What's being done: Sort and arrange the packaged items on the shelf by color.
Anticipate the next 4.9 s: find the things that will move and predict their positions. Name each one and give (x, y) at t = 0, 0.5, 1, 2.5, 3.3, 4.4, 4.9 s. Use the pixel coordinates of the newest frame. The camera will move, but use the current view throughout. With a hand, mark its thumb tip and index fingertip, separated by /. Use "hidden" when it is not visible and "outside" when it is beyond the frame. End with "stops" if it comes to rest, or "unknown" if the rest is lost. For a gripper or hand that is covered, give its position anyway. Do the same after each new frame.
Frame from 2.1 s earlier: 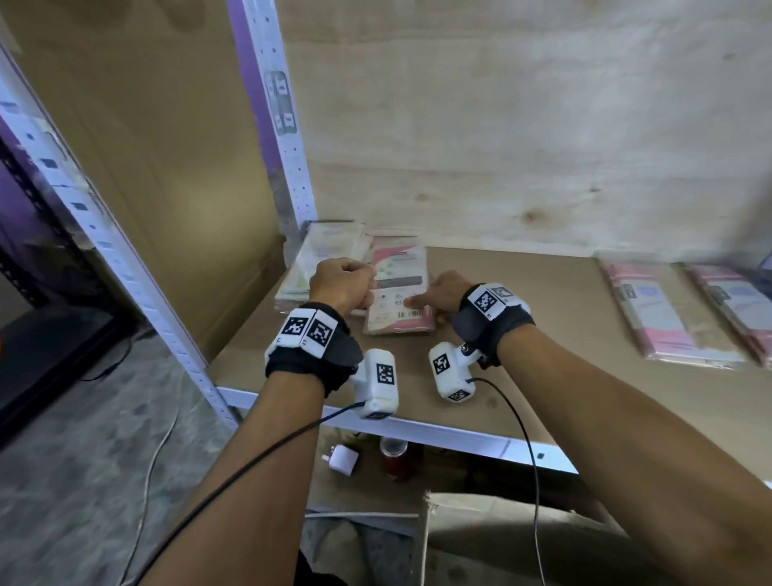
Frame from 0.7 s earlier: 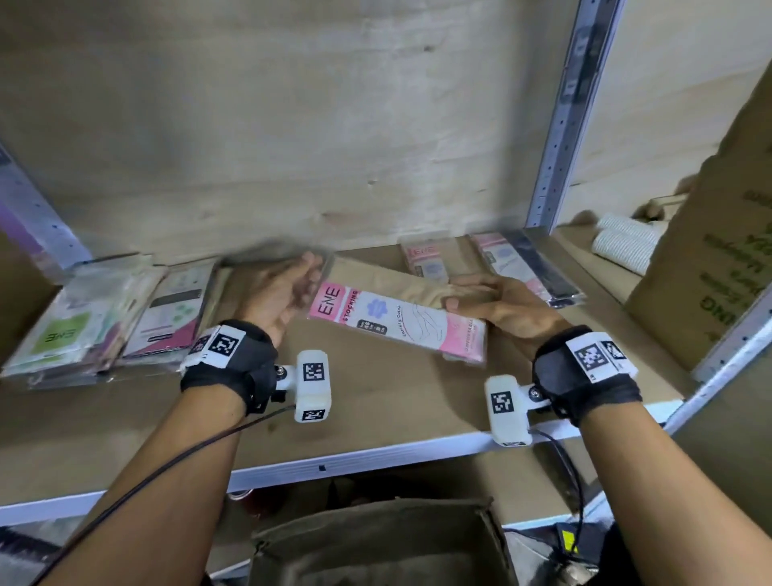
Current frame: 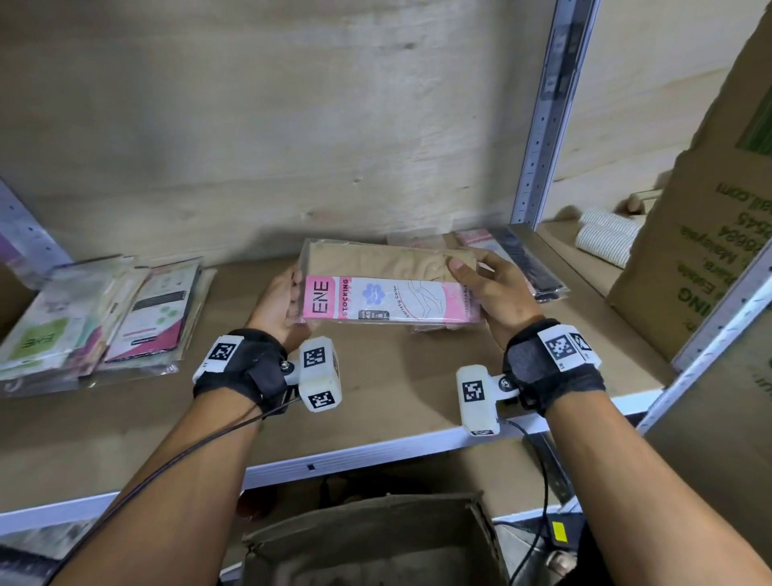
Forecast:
beige stockings packet with pink label: (388, 284) (380, 288) (375, 292) (427, 271) (422, 265) stops
black stockings packet with pink label: (156, 311) (156, 311) (156, 311) (156, 311) (156, 311) (132, 316) (186, 312)
left hand: (302, 268)/(304, 285) (283, 253)/(293, 278) (265, 258)/(285, 290) (418, 313)/(407, 297) (401, 295)/(382, 288) (58, 352)/(63, 356) (145, 359)/(165, 304)
right hand: (450, 260)/(453, 261) (440, 266)/(442, 265) (428, 271)/(441, 274) (458, 301)/(469, 284) (473, 287)/(476, 273) (143, 347)/(176, 330) (211, 293)/(222, 272)

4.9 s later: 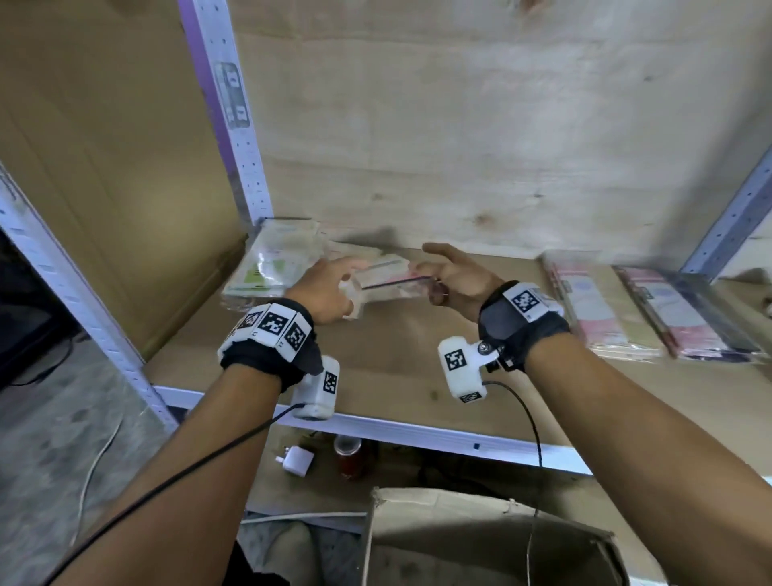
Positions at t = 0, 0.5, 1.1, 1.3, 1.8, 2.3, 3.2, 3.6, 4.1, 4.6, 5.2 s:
black stockings packet with pink label: (388, 279) (491, 261) (535, 325) (537, 334) (557, 330) (550, 325) (547, 328) (550, 326) (556, 306) (634, 269) (674, 299)
left hand: (349, 310)/(368, 268) (498, 238)/(502, 236) (501, 276)/(492, 275) (495, 258)/(474, 269) (492, 256)/(493, 284) (507, 308)/(507, 300) (503, 267)/(499, 283) (436, 258)/(466, 279) (561, 303)/(543, 320) (648, 319)/(646, 301) (719, 338)/(684, 312)
right hand: (414, 268)/(419, 252) (558, 274)/(537, 277) (584, 336)/(578, 321) (603, 337)/(588, 322) (627, 320)/(627, 317) (622, 324)/(616, 321) (620, 327)/(608, 325) (627, 320)/(623, 315) (612, 325)/(616, 303) (697, 319)/(695, 295) (748, 334)/(737, 331)

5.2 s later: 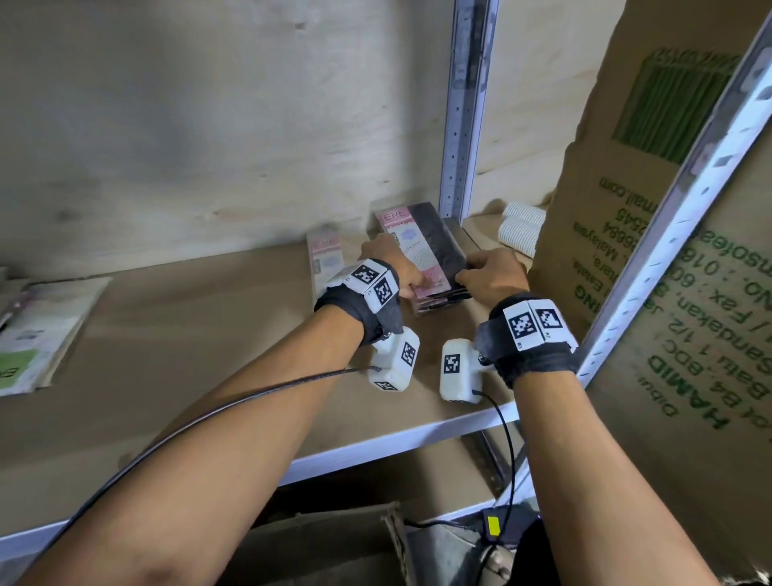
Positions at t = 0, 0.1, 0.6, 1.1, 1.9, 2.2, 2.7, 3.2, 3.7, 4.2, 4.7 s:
green packet of beige foot socks: (42, 333) (42, 333) (42, 333) (42, 333) (42, 333) (42, 333) (42, 333) (46, 349) (59, 306) (152, 323) (184, 349)
left hand: (435, 285)/(415, 265) (434, 283)/(411, 264) (406, 258)/(380, 255) (115, 293)/(120, 306) outside outside outside outside outside (67, 287)/(82, 285) (104, 269)/(129, 283)
right hand: (461, 273)/(459, 270) (461, 274)/(458, 274) (464, 259)/(474, 236) (243, 301)/(235, 302) (19, 369)/(80, 340) (63, 373)/(82, 359) (51, 359)/(42, 364) (55, 348)/(92, 332) (113, 260)/(99, 276) (190, 334)/(221, 344) (221, 339)/(217, 337)

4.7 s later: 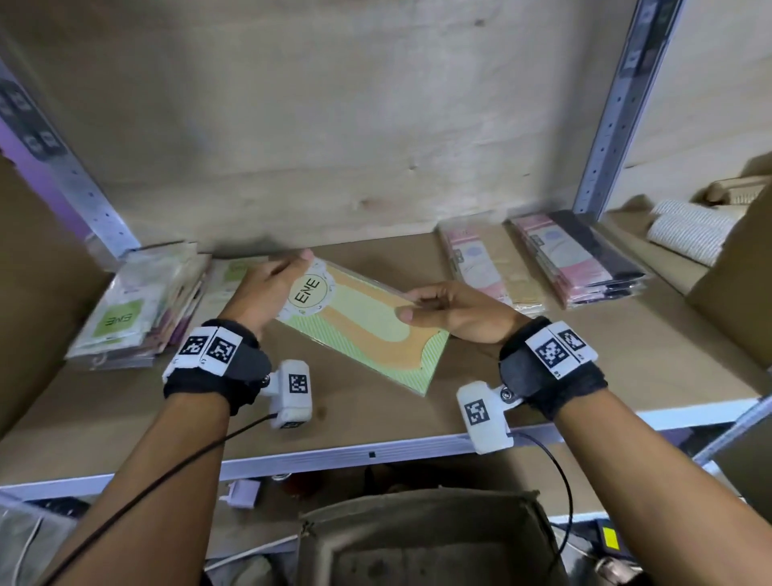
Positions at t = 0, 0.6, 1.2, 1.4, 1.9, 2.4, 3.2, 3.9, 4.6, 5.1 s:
green packet of beige foot socks: (362, 321) (381, 282) (387, 282) (388, 293) (393, 285) (400, 283) (403, 262) stops
green packet of pink foot socks: (226, 288) (226, 288) (226, 288) (226, 288) (226, 288) (226, 288) (226, 288) (193, 300) (242, 299) (367, 309)
left hand: (309, 246)/(314, 260) (344, 277)/(345, 294) (356, 298)/(357, 300) (362, 289)/(347, 301) (387, 293)/(371, 300) (394, 296)/(380, 295) (211, 270)/(216, 271) (118, 300)/(120, 293) (250, 262)/(269, 280) (326, 284)/(325, 276)
right hand: (400, 314)/(391, 313) (407, 295)/(409, 297) (397, 300)/(420, 292) (402, 307)/(427, 293) (412, 299)/(424, 287) (414, 300)/(428, 286) (301, 292)/(297, 294) (215, 314)/(223, 307) (292, 321)/(289, 305) (410, 310)/(410, 307)

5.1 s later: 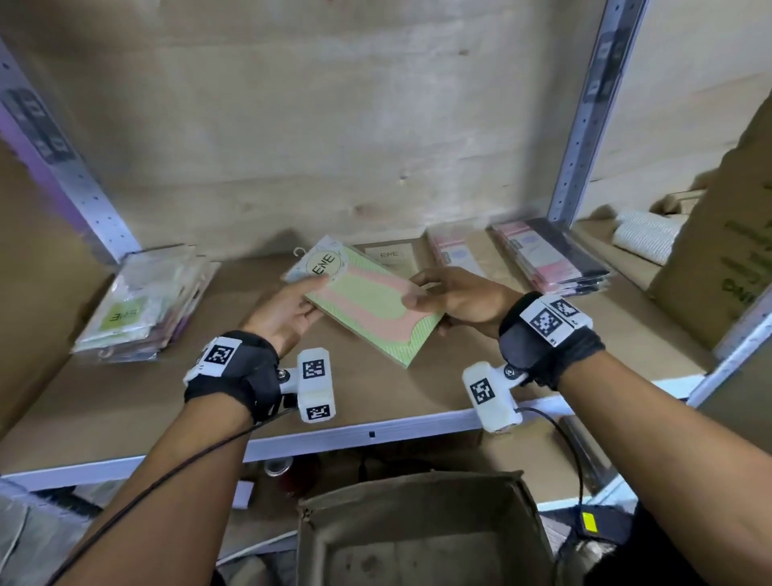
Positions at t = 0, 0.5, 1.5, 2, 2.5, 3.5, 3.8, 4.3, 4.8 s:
green packet of pink foot socks: (368, 300) (392, 304) (376, 289) (376, 284) (389, 269) (395, 279) (394, 270) stops
left hand: (328, 280)/(327, 273) (326, 258)/(340, 275) (333, 258)/(347, 290) (337, 263)/(338, 302) (367, 293)/(359, 281) (377, 308)/(372, 294) (365, 293)/(353, 284) (140, 287)/(142, 279) (108, 331)/(117, 319)
right hand: (406, 301)/(405, 299) (429, 293)/(421, 293) (405, 291)/(405, 302) (406, 300)/(401, 304) (417, 289)/(425, 277) (419, 307)/(424, 285) (416, 300)/(421, 273) (253, 306)/(247, 306) (157, 313)/(167, 309)

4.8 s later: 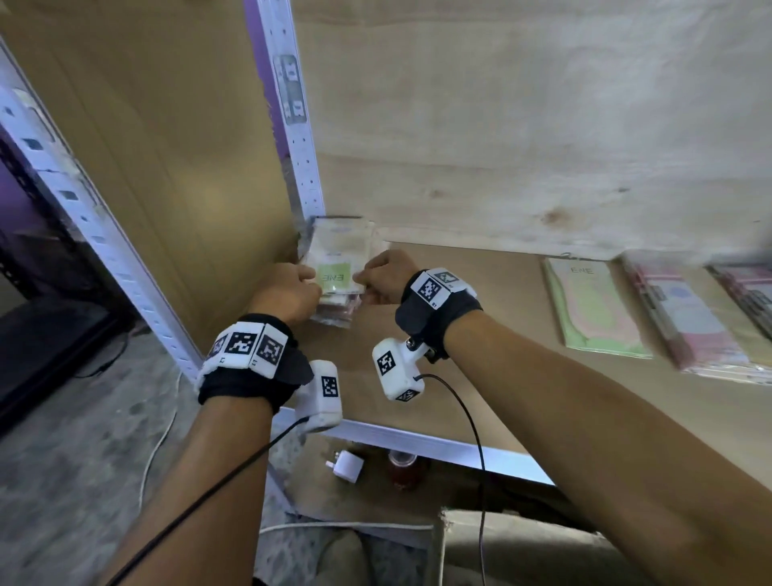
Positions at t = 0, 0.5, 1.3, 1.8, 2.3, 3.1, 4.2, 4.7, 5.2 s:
green packet of grey foot socks: (335, 259) (415, 272) (592, 312) (584, 335) (587, 343) (606, 295) (595, 302) (591, 296) (591, 296)
left hand: (314, 288)/(317, 278) (376, 287)/(388, 268) (549, 264)/(541, 267) (516, 261)/(520, 279) (531, 267)/(525, 293) (589, 326)/(577, 312) (584, 326)/(565, 314) (551, 304)/(536, 300) (367, 251)/(375, 254)
right hand: (355, 281)/(362, 280) (457, 273)/(452, 265) (625, 335)/(607, 326) (630, 340)/(619, 337) (643, 345)/(626, 340) (639, 324)/(627, 316) (641, 332)/(641, 323) (635, 316)/(631, 299) (472, 299)/(463, 297)

